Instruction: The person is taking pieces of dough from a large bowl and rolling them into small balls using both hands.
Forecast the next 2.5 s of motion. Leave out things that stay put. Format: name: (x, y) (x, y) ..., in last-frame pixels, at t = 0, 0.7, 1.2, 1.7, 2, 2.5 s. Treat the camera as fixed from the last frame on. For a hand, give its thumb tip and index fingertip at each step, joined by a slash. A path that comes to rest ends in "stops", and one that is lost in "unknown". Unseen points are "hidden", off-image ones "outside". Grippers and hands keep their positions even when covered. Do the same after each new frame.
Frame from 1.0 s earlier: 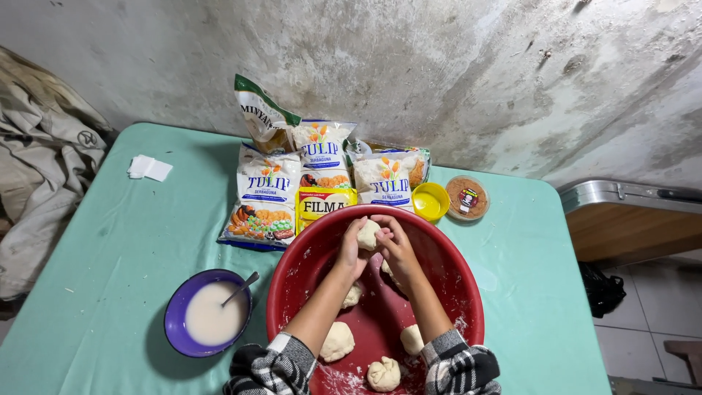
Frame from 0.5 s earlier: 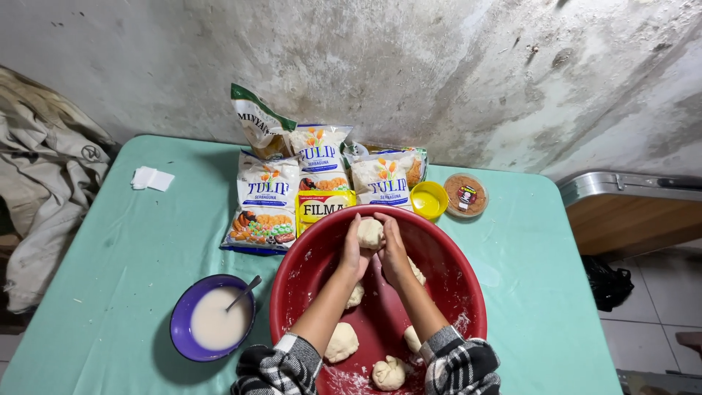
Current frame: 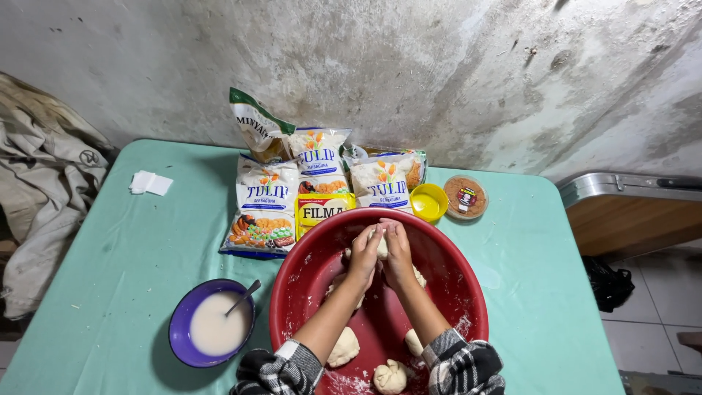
left hand: (383, 225)/(390, 224) (382, 228)/(391, 226) (366, 220)/(367, 214) (369, 217)/(377, 222) (382, 221)/(380, 228) (369, 220)/(374, 231)
right hand: (384, 226)/(373, 223) (390, 221)/(373, 225) (400, 220)/(381, 235) (388, 223)/(373, 234) (388, 226)/(376, 228) (373, 231)/(370, 229)

